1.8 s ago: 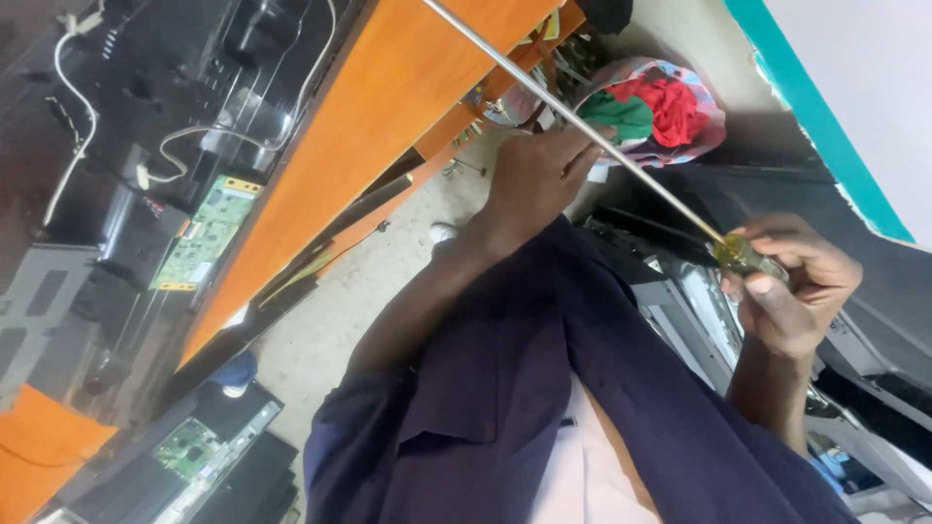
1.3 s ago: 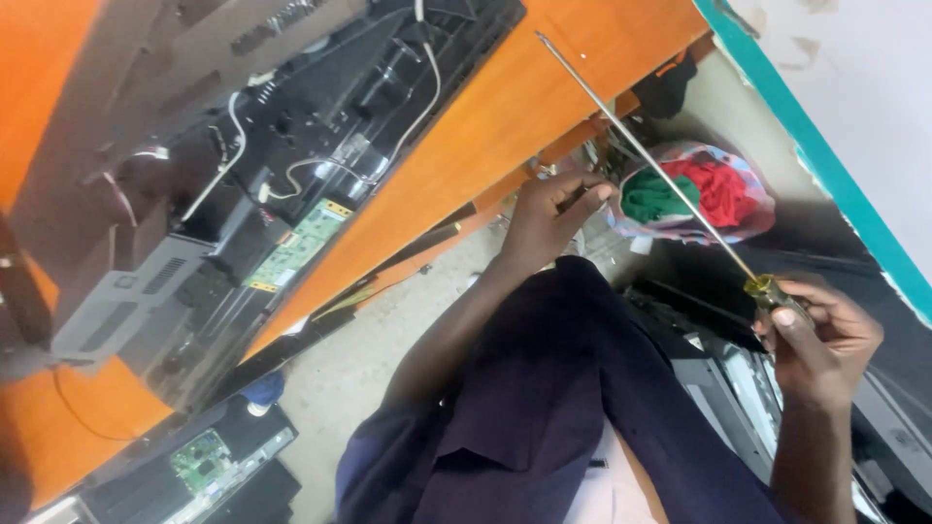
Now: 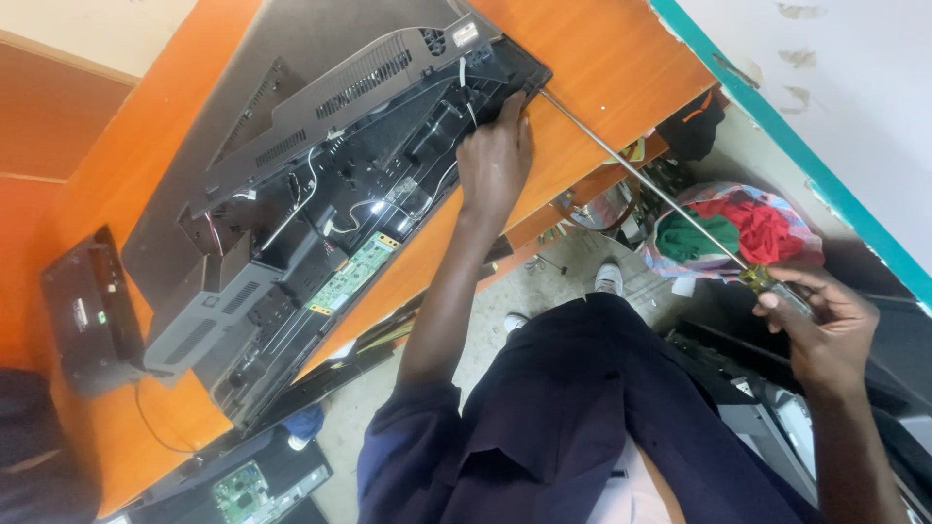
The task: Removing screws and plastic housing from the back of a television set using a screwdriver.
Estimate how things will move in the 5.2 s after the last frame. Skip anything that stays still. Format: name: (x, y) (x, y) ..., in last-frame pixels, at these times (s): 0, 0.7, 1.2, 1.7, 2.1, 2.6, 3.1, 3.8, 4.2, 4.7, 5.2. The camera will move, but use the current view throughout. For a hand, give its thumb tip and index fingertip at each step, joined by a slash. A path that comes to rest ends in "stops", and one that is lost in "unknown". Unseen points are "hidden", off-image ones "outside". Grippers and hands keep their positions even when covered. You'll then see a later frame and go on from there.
long screwdriver with yellow-black handle: (677, 207) (683, 212) (687, 220) (685, 221) (693, 223) (696, 234) (701, 230) (694, 212) (695, 206) (701, 225) (689, 230)
left hand: (520, 119)/(518, 97) (519, 120)/(520, 99) (528, 112)/(527, 80) (535, 98)/(532, 91) (535, 95)/(531, 93) (531, 96)/(531, 94) (531, 98)/(532, 98) (524, 101)/(535, 95) stops
right hand: (762, 295)/(773, 272) (761, 297)/(777, 283) (783, 294)/(768, 274) (753, 324)/(770, 288) (785, 279)/(741, 310) (783, 279)/(737, 318) (786, 277)/(734, 304) (792, 274)/(769, 282) (783, 281)/(769, 283) (790, 281)/(748, 293) (765, 280)/(720, 307)

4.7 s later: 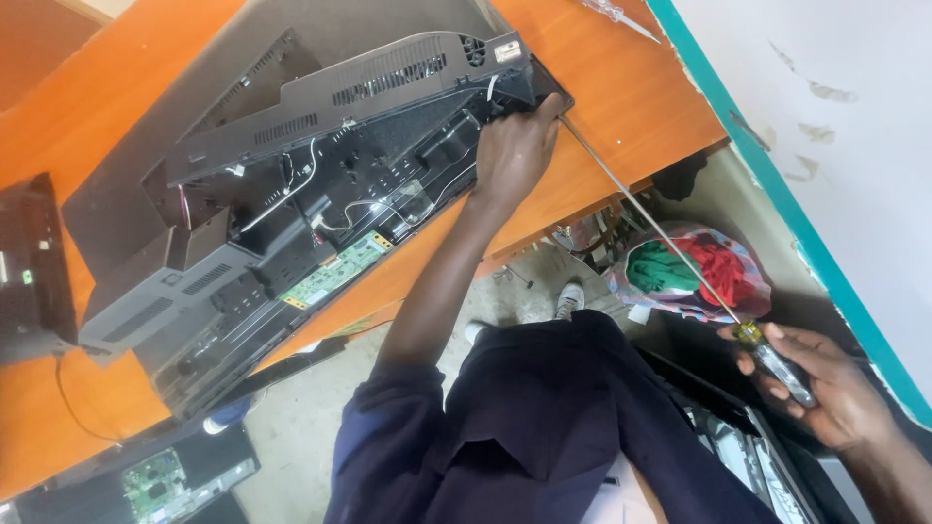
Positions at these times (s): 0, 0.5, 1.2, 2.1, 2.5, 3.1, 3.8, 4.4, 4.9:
long screwdriver with yellow-black handle: (689, 265) (679, 268) (690, 250) (623, 276) (588, 289) (274, 389) (248, 384) (258, 367) (253, 374)
bunch of small black screws: hidden hidden hidden hidden hidden (207, 508) (194, 495) (200, 489) (204, 485)
left hand: (541, 120)/(550, 114) (535, 119)/(549, 114) (539, 118)/(555, 106) (562, 128)/(569, 112) (422, 316)/(445, 332) (179, 500)/(169, 484) (145, 495)/(166, 430) (152, 489)/(169, 425) (156, 482)/(175, 419)
right hand: (765, 328)/(724, 334) (743, 325)/(697, 344) (751, 331)/(762, 307) unknown

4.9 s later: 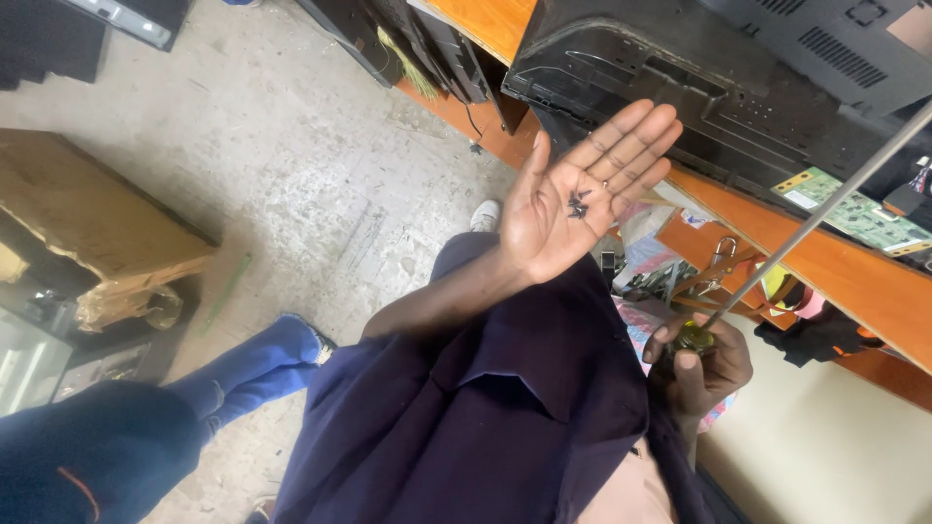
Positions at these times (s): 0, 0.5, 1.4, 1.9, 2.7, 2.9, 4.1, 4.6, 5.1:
long screwdriver with yellow-black handle: (815, 218) (806, 220) (819, 224) (835, 209) (797, 192) (851, 177) outside outside outside
black flat-screen television: (815, 73) (815, 73) (815, 73) (815, 73) (815, 73) (815, 73) (815, 73) (863, 67) (899, 61)
left hand: (542, 132)/(646, 107) (545, 135)/(645, 115) (576, 150)/(646, 136) (515, 247)/(554, 238) (509, 247)/(513, 234) (539, 254)/(535, 245) (678, 181)/(668, 193) (642, 119)/(641, 161) (658, 70)/(640, 123)
right hand: (685, 350)/(699, 320) (676, 354)/(690, 321) (673, 361)/(689, 332) (672, 361)/(691, 324) (663, 353)/(683, 321) (711, 357)/(735, 334) outside outside outside

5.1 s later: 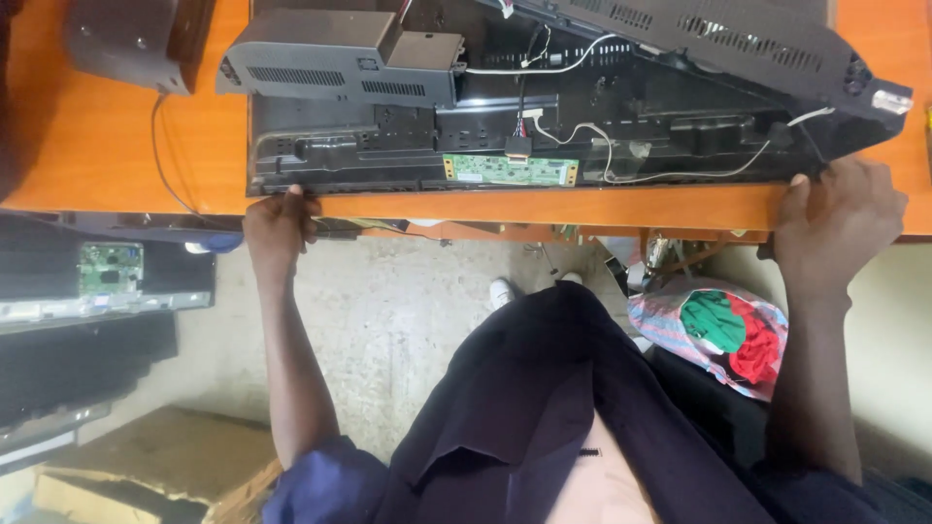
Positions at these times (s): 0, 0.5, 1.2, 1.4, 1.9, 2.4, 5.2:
black flat-screen television: (517, 51) (524, 22) stops
long dark plastic speaker housing: (706, 35) (674, 39) (634, 87) (607, 140) (625, 155) (627, 157) (640, 164)
short dark plastic speaker housing: (342, 63) (342, 63) (342, 63) (342, 63) (342, 63) (342, 63) (358, 85)
left hand: (293, 183)/(318, 213) (339, 132)/(350, 136) (452, 44)/outside (429, 139)/(403, 103) (446, 187)/(430, 178) (466, 195)/(437, 175) (351, 126)/(339, 35)
right hand: (802, 177)/(824, 174) (831, 139)/(831, 101) (815, 183)/(814, 133) (787, 208)/(804, 143) (789, 196)/(817, 131) (784, 193)/(818, 126) unknown

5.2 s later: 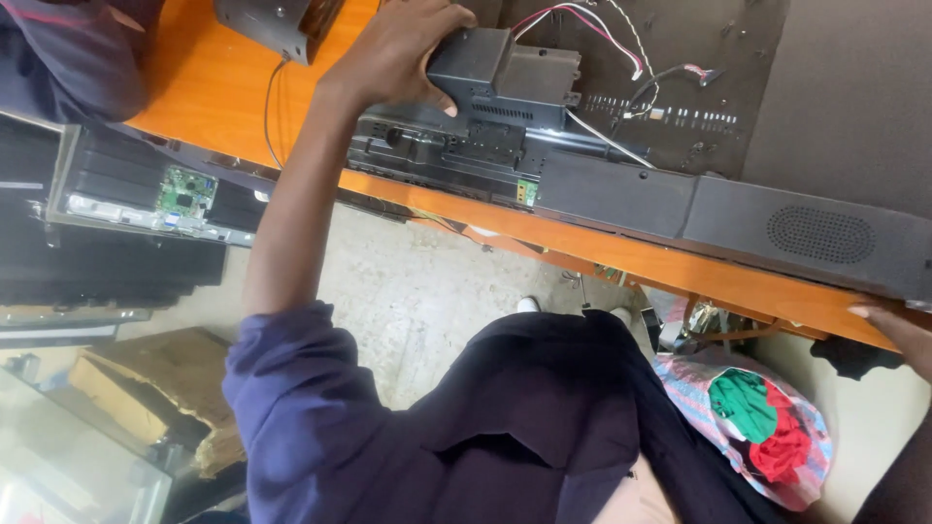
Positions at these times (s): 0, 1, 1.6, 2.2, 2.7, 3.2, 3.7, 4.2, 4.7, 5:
long dark plastic speaker housing: (735, 221) (719, 207) (723, 131) (651, 135) stops
short dark plastic speaker housing: (473, 80) (440, 116) (438, 157) (425, 147) (355, 138) (353, 139) (357, 138) stops
left hand: (453, 117)/(468, 30) (425, 158)/(421, 69) (435, 193)/(439, 118) (440, 185)/(428, 106) (304, 165)/(296, 156) (302, 162)/(297, 155) (312, 161)/(303, 152) (308, 159)/(300, 150) stops

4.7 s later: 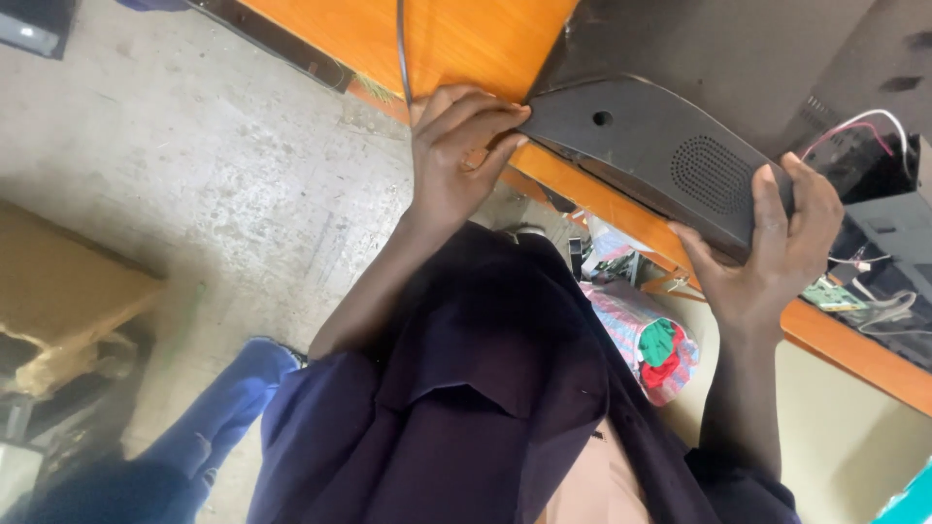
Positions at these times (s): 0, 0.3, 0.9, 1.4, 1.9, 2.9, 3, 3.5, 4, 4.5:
short dark plastic speaker housing: (684, 163) (688, 163) (694, 162) (708, 163) (740, 172) (693, 206) (686, 212) (745, 173) (754, 159) (740, 159)
left hand: (532, 133)/(527, 112) (531, 133)/(528, 107) (541, 129)/(541, 102) (540, 124)/(544, 97) (585, 172)/(581, 61) (499, 118)/(515, 84) (474, 122)/(486, 86) (626, 139)/(617, 66) (620, 131)/(625, 62) (604, 154)/(642, 82)
right hand: (670, 215)/(763, 172) (678, 214)/(768, 169) (706, 214)/(777, 170) (689, 210)/(782, 166) (770, 264)/(904, 163) (863, 227)/(842, 198) (876, 215)/(848, 187) (776, 237)/(806, 212) (787, 172)/(778, 159) (709, 211)/(796, 166)

